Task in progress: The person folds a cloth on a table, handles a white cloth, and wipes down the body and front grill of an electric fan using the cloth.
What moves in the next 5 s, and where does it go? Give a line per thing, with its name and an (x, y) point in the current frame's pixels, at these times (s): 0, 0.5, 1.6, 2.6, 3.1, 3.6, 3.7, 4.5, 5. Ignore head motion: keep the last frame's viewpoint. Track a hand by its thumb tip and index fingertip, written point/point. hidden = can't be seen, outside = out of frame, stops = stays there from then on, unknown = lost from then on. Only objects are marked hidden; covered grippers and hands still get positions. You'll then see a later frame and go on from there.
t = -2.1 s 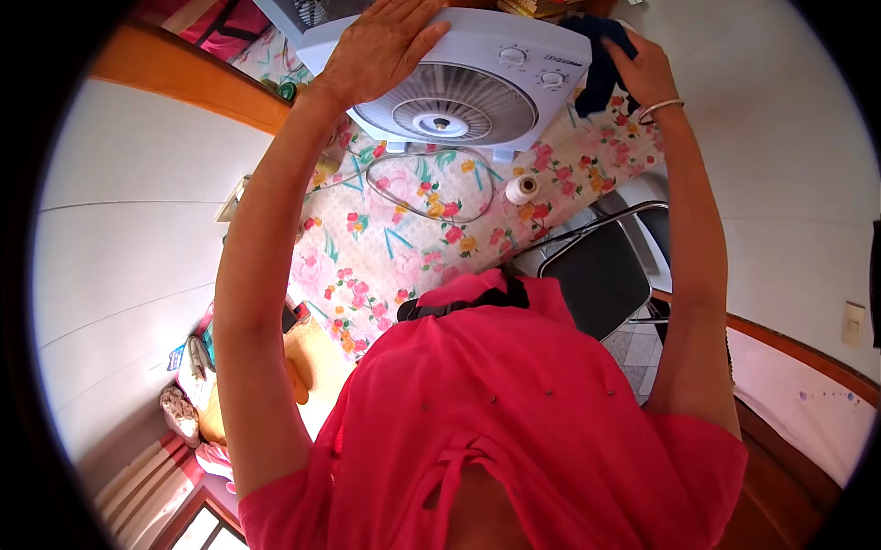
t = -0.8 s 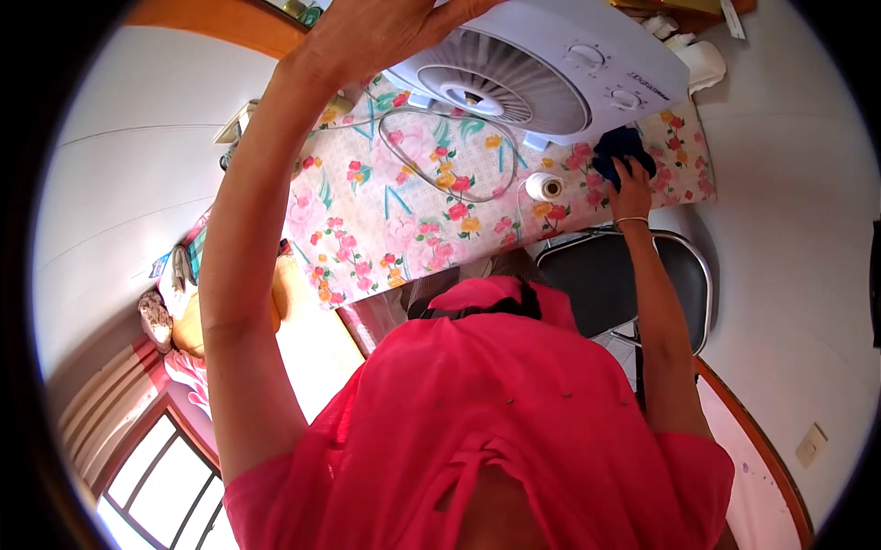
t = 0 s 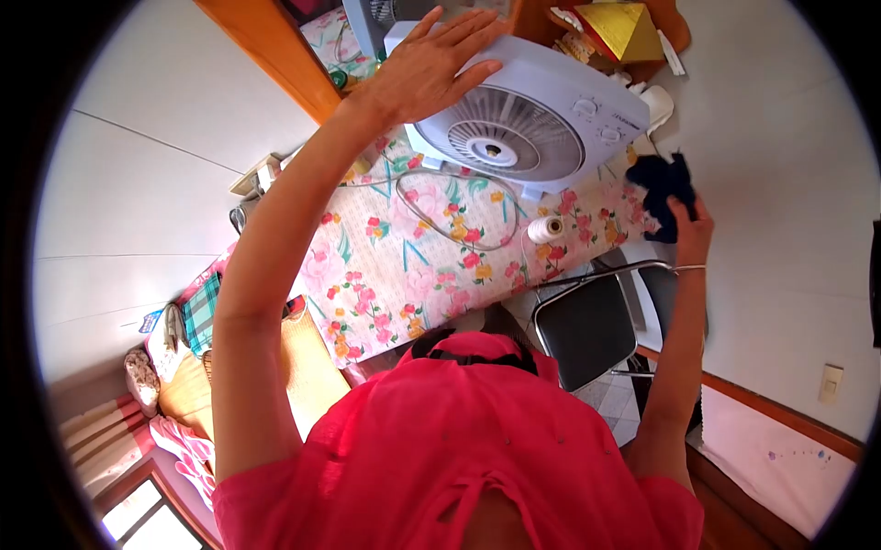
dark blue cloth: (662, 190) (545, 61) (594, 116) (463, 274) (385, 277) (388, 302) (382, 297) stops
left hand: (496, 66)/(506, 21) (411, 44)/(418, 15) (403, 47)/(412, 12) (405, 233)/(416, 213) (383, 282)/(382, 265) (382, 290)/(382, 265) (364, 277)/(362, 260) (252, 218)/(256, 222) (260, 192)/(259, 197)
right hand: (671, 197)/(676, 187) (538, 69)/(530, 33) (593, 132)/(591, 96) (460, 272)/(455, 266) (420, 287)/(419, 269) (469, 279)/(467, 272) (475, 276)/(471, 271) (524, 287)/(520, 284) (559, 326)/(557, 324)

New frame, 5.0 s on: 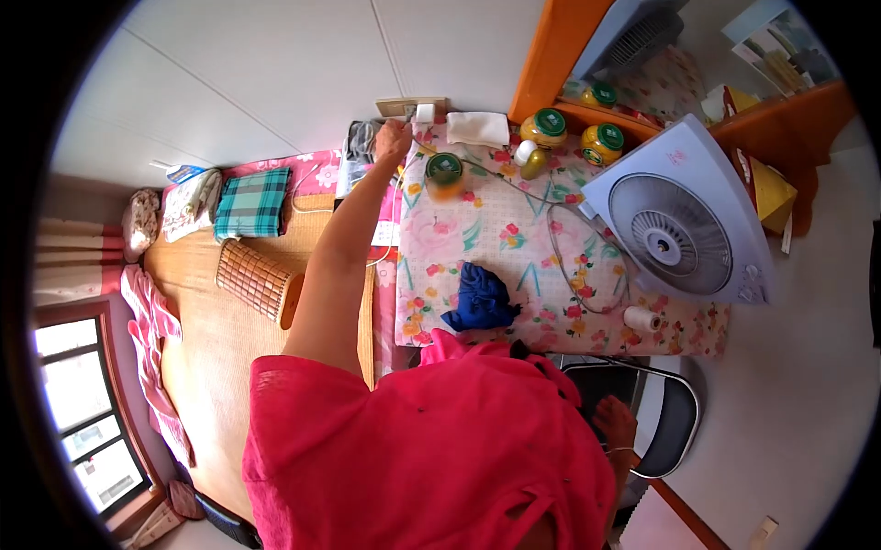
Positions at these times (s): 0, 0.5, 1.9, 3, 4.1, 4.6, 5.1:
dark blue cloth: (480, 300) (480, 300) (480, 300) (480, 300) (543, 309) (557, 314) (566, 313)
white thread spool: (643, 319) (643, 319) (643, 319) (702, 331) stops
left hand: (411, 126)/(403, 128) (414, 114)/(403, 116) (407, 114)/(396, 123) (474, 259)/(473, 243) (568, 302)/(570, 297) (584, 310)/(589, 306) (593, 306)/(599, 299)
right hand: (616, 402)/(610, 397) (605, 435)/(601, 431) (614, 404)/(614, 398) (697, 326)/(707, 329) (617, 331)/(626, 308) (595, 328)/(595, 312) (596, 325)/(605, 318)

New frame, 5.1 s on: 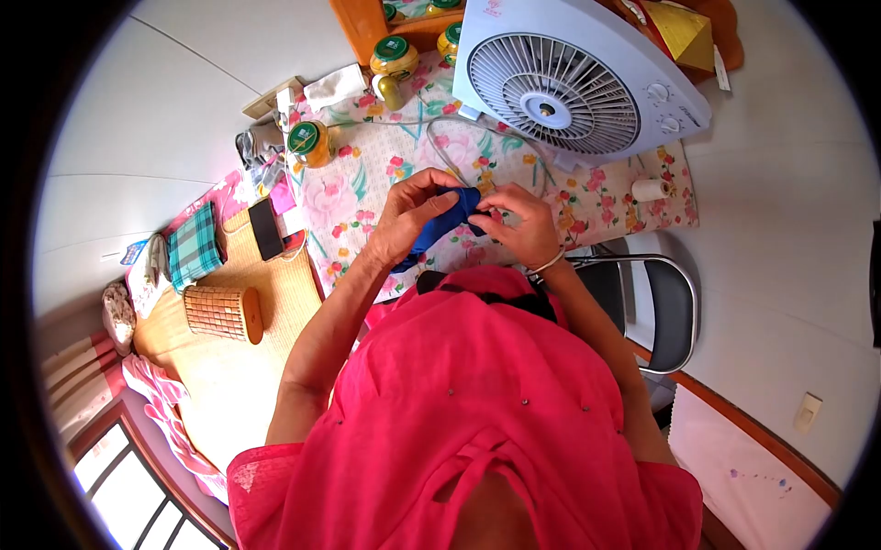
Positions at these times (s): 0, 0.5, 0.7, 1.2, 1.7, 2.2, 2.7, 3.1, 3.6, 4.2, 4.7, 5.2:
pale blue box fan: (567, 80) (567, 80) (567, 80) (567, 80) (571, 73) (563, 77) (544, 97) (529, 107) stops
dark blue cloth: (447, 219) (466, 215) (474, 230) (501, 196) (467, 222) (446, 238) (440, 240) (430, 230) (445, 212) (446, 216) stops
left hand: (455, 197)/(461, 187) (474, 204)/(475, 179) (503, 188)/(505, 173) (538, 163)/(533, 158) (506, 199)/(505, 205) (436, 242)/(431, 249) (425, 250)/(421, 257) (412, 182)/(417, 184) (442, 160)/(440, 148) (432, 150)/(430, 136) (431, 138)/(423, 137) (447, 148)/(438, 144)
right hand: (477, 218)/(484, 205) (502, 189)/(506, 184) (512, 176)/(516, 172) (560, 173)/(566, 158) (676, 91)/(702, 67) (646, 81)/(656, 71) (630, 105)/(638, 86) (612, 119)/(627, 103) stops

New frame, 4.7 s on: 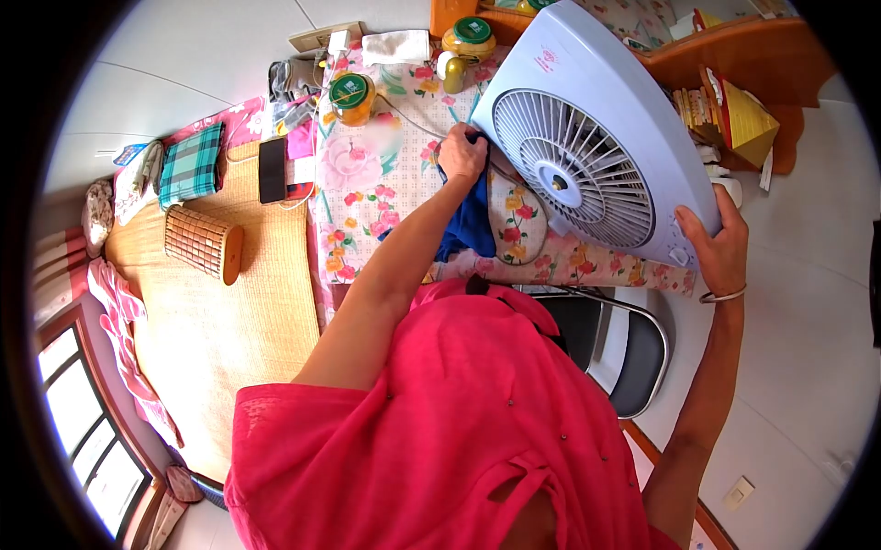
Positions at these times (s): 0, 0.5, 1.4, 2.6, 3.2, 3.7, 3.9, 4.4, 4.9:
left hand: (478, 136)/(469, 132) (491, 153)/(483, 145) (479, 137)/(471, 133) (478, 133)/(468, 132) (506, 150)/(500, 146) (557, 240)/(564, 227) (555, 252)/(570, 233) (546, 238)/(559, 220) (526, 250)/(538, 241)

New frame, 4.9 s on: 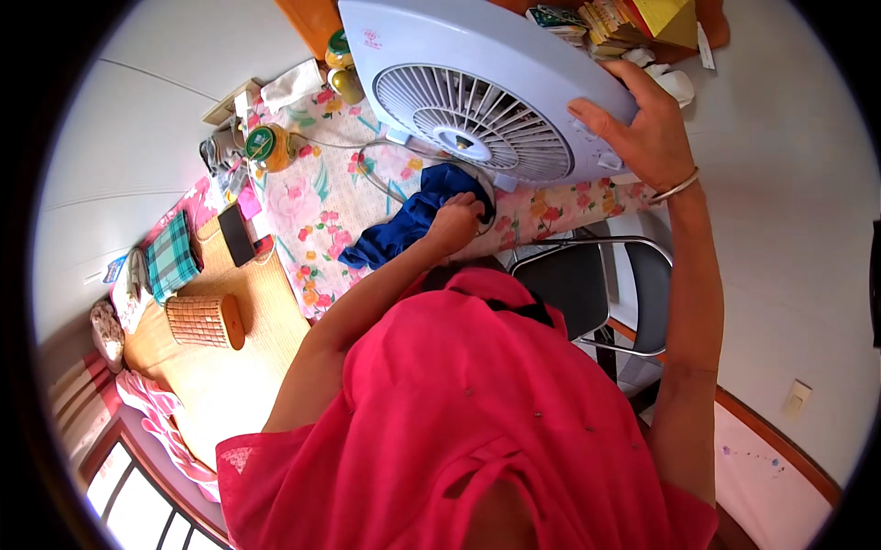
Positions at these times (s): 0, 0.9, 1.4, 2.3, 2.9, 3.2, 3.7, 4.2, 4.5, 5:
pale blue box fan: (489, 99) (477, 101) (477, 101) (468, 140) (475, 138) (471, 142) (467, 147) (454, 167) stops
dark blue cloth: (417, 216) (490, 231) (623, 224) (542, 189) (542, 185) (542, 186) (538, 180) (509, 151) (494, 144) (429, 93)
left hand: (475, 220)/(484, 206) (551, 276)/(577, 263) (650, 88)/(673, 74) (562, 71)/(543, 57) (563, 74)/(538, 66) (552, 76)/(533, 68) (547, 91)/(537, 82) (516, 133)/(526, 136) (520, 149)/(529, 156) (532, 139)/(548, 142)
right hand: (573, 108)/(596, 72) (569, 252)/(555, 260) (669, 222)/(657, 205) (543, 176)/(529, 166) (537, 169)/(526, 163) (544, 177)/(532, 171) (513, 148)/(498, 140) (477, 131)/(457, 119) (456, 127)/(436, 116) (434, 115)/(418, 113)

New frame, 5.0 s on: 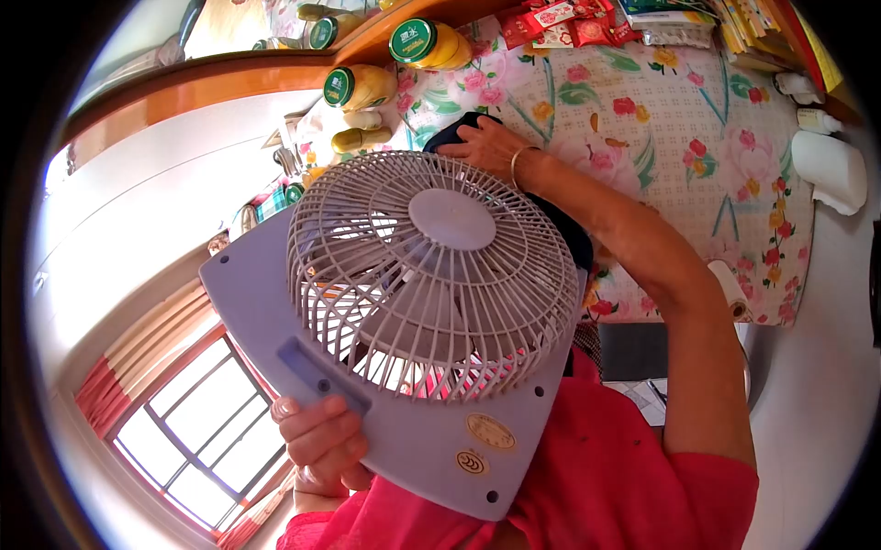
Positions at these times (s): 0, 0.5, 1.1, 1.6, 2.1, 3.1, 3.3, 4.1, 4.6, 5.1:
pale blue box fan: (406, 327) (412, 335) (410, 335) (408, 336) (399, 337) (416, 274) (422, 259) (435, 237) stops
dark blue cloth: (461, 133) (452, 132) (454, 129) (473, 119) (465, 126) (675, 429) (632, 487) (426, 538) (344, 423) (338, 395)
left hand: (345, 444)/(359, 452) (341, 442)/(353, 446) (344, 447)/(352, 444) (344, 453)/(355, 448) (346, 445)/(358, 448) (361, 440)/(352, 442) (362, 442)/(357, 451) (243, 384)/(212, 379) (332, 416)/(341, 413) (314, 387)/(320, 388)
right hand: (464, 169)/(446, 164) (455, 159)/(433, 150) (461, 154)/(436, 146) (473, 143)/(447, 134) (467, 170)/(449, 163) (718, 471)/(731, 433) outside/(691, 517) outside (351, 434)/(349, 426) (356, 401)/(354, 390)

